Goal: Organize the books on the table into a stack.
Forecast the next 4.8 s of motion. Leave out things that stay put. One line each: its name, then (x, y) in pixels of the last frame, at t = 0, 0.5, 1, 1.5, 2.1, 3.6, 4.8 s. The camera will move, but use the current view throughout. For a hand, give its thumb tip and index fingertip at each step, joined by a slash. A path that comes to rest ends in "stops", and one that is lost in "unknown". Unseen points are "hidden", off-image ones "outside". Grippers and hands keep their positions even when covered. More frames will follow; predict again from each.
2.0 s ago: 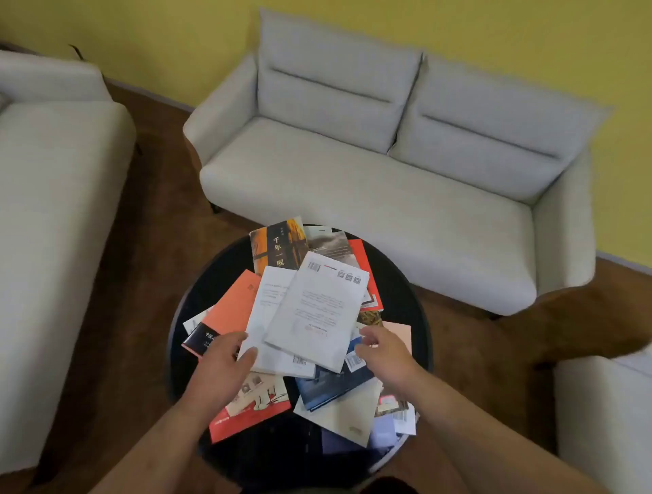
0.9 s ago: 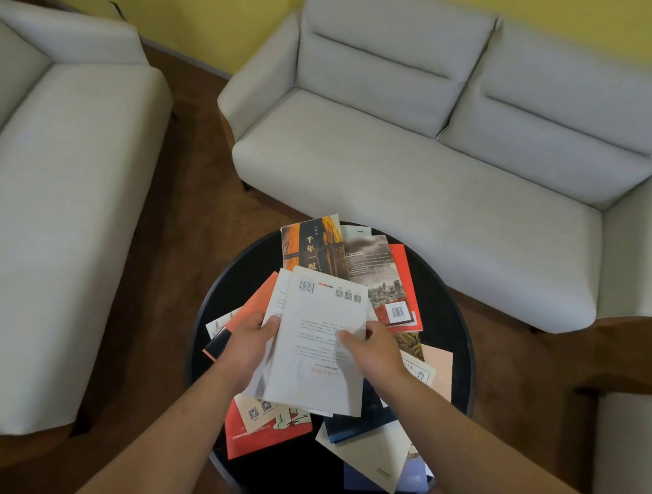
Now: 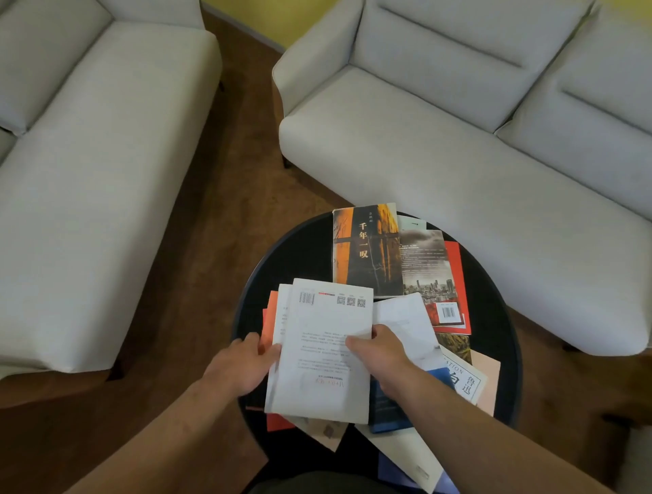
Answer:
white book with QR codes: (324, 349) (312, 352) (315, 348) (335, 337) (309, 358) (297, 362) (278, 347)
orange book with black band: (269, 321) (266, 334) (267, 330) (286, 339) hidden hidden hidden
beige patterned book: (324, 431) (324, 431) (289, 413) (256, 350) (255, 395) hidden hidden
red illustrated book: (279, 422) (279, 422) (279, 422) (279, 422) (279, 422) (305, 437) (284, 420)
left hand: (284, 345)/(265, 343) (274, 373)/(263, 349) (273, 363)/(265, 361) (255, 307)/(242, 289) (275, 323)/(286, 322) (279, 377)/(287, 364) (268, 349)/(270, 341)
right hand: (346, 337)/(353, 331) (326, 343)/(338, 328) (326, 342)/(328, 329) (344, 331)/(346, 309) (316, 345)/(318, 325) (324, 345)/(319, 343) (294, 362)/(297, 340)

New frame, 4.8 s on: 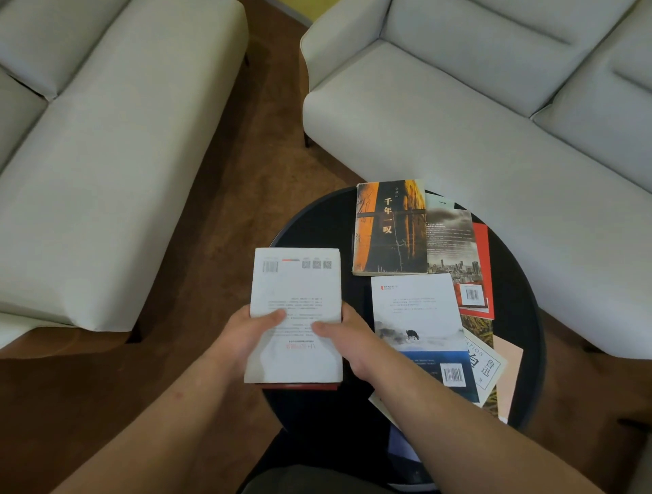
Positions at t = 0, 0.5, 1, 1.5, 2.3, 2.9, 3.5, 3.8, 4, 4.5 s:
red illustrated book: (298, 386) (289, 376) stops
white and blue book: (423, 336) (423, 336) (423, 342) (435, 379) (482, 423) (484, 428) (472, 418) (451, 428) (445, 435) (448, 444)
cream book: (420, 426) (420, 426) (420, 426) (446, 462) hidden hidden hidden hidden hidden hidden
brown patterned book: (479, 328) (479, 328) (479, 328) (476, 387) (491, 333) (485, 332) (459, 315) (438, 333) (433, 336) (437, 348)
purple-blue book: (402, 446) (402, 446) (402, 446) (402, 446) (418, 341) (410, 349) hidden hidden hidden hidden
left hand: (286, 315)/(288, 308) (298, 300)/(273, 271) (417, 344)/(388, 324) (433, 384)/(404, 363) (482, 397)/(455, 387) (478, 399)/(451, 390) (452, 376)/(446, 380) (444, 382)/(419, 389) (420, 369)/(399, 373) (439, 352)/(433, 366)
right hand: (311, 330)/(315, 310) (377, 325)/(374, 307) (446, 382)/(451, 346) (492, 405)/(488, 402) (493, 395)/(487, 382) (501, 391)/(484, 390) (497, 374)/(474, 375) (474, 385)/(467, 389) (475, 390)/(458, 391) (461, 351)/(458, 357)

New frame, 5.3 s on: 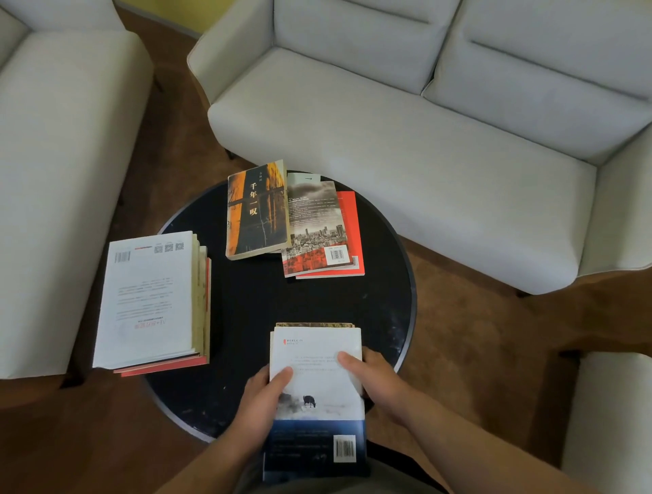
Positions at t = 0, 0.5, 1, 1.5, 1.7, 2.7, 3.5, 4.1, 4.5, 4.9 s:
white and blue book: (316, 399) (313, 387) (293, 334) (200, 287) (196, 301) (209, 311) (200, 307) (203, 299) (196, 300) (197, 306)
left hand: (291, 371)/(296, 367) (290, 372)/(298, 387) (241, 330)/(252, 340) (98, 270)/(122, 288) (78, 268)/(110, 293) (96, 252)/(136, 266) (78, 282)/(118, 280) (84, 323)/(117, 311) (93, 333)/(71, 263) (93, 341)/(88, 279)
right hand: (334, 354)/(335, 352) (335, 370)/(336, 374) (299, 315)/(305, 318) (167, 268)/(187, 275) (159, 272)/(176, 286) (190, 256)/(172, 276) (156, 274)/(177, 263) (118, 338)/(160, 300) (126, 331)/(160, 266) (130, 328)/(165, 270)

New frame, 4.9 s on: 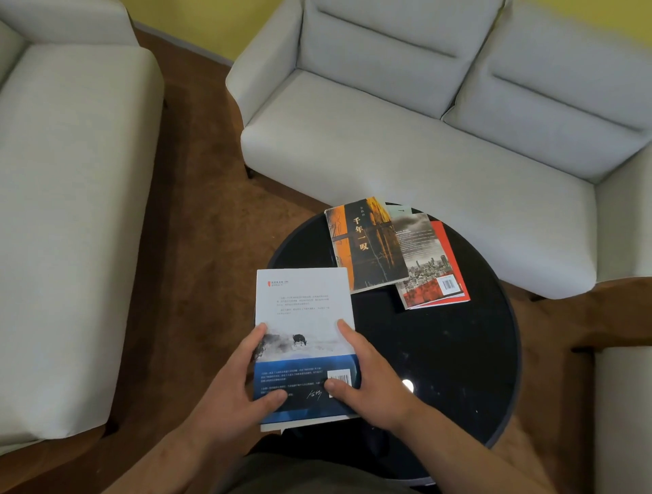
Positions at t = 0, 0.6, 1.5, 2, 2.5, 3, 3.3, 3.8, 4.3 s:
white and blue book: (307, 343) (263, 314) (263, 314) (263, 314) (263, 314) (263, 314) (263, 314) (263, 314) hidden
black and orange book: (366, 244) (365, 246) (389, 271) (382, 267) (397, 274) (405, 282) (410, 282) (395, 274) (322, 332)
gray cityscape book: (424, 260) (424, 260) (446, 270) (444, 265) (447, 284) (432, 302) (437, 304) (431, 325) (332, 434)
bright red book: (451, 260) (451, 260) (429, 223) hidden hidden hidden hidden hidden hidden
left hand: (288, 398)/(272, 335) (357, 237)/(348, 221) (403, 242)/(361, 234) (396, 230)/(372, 215) (419, 241)/(390, 245) (423, 233)/(398, 249) (427, 232)/(408, 244) (404, 223)/(385, 240) (303, 288)/(296, 308)
right hand: (325, 381)/(337, 318) (403, 284)/(401, 266) (427, 243)/(442, 260) (439, 239)/(439, 255) (428, 244)/(433, 252) (436, 244)/(432, 256) (442, 243)/(440, 253) (435, 229)/(440, 235) (346, 298)/(351, 296)

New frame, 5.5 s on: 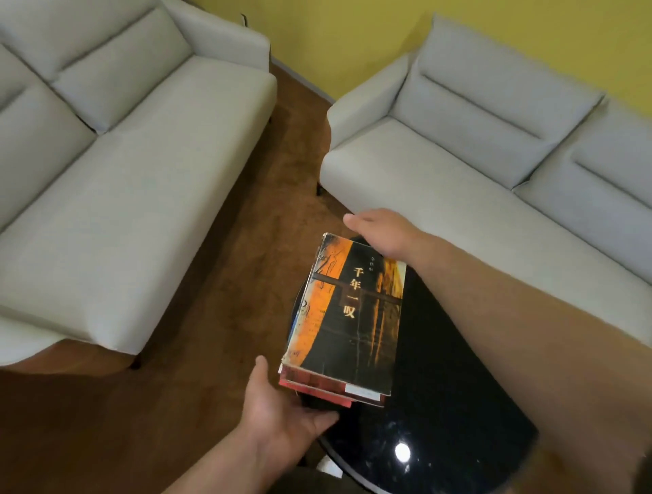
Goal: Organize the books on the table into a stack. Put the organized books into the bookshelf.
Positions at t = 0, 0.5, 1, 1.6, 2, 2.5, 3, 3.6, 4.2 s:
black and orange book: (348, 311) (348, 315) (347, 316) (372, 327) (376, 328) (382, 332) (375, 344) (389, 340) (348, 432)
left hand: (268, 351)/(318, 361) (292, 335)/(328, 336) (320, 296)/(322, 295) (348, 308)/(343, 305) (351, 305)/(342, 308) (364, 295)/(353, 311) (356, 288)/(356, 319) (368, 305)/(364, 308) outside/(294, 381)
right hand: (341, 217)/(350, 238) (323, 238)/(339, 270) (378, 299)/(379, 298) (388, 317)/(372, 320) (397, 308)/(378, 318) (410, 312)/(388, 322) (398, 339)/(382, 340) (410, 337)/(402, 330) (388, 482)/(365, 341)

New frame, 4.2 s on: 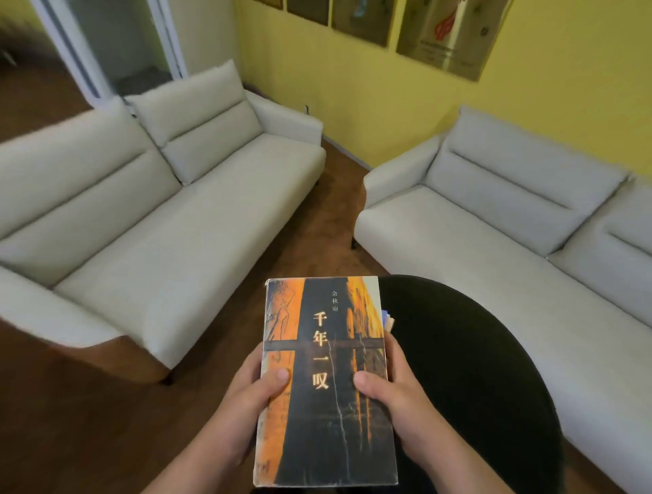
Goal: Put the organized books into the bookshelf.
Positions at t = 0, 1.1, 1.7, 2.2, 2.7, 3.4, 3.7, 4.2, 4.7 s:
black and orange book: (325, 379) outside outside outside outside outside outside outside outside
left hand: (290, 402)/(293, 348) outside outside outside outside outside outside outside outside
right hand: (344, 401)/(353, 328) outside outside outside outside outside outside outside outside

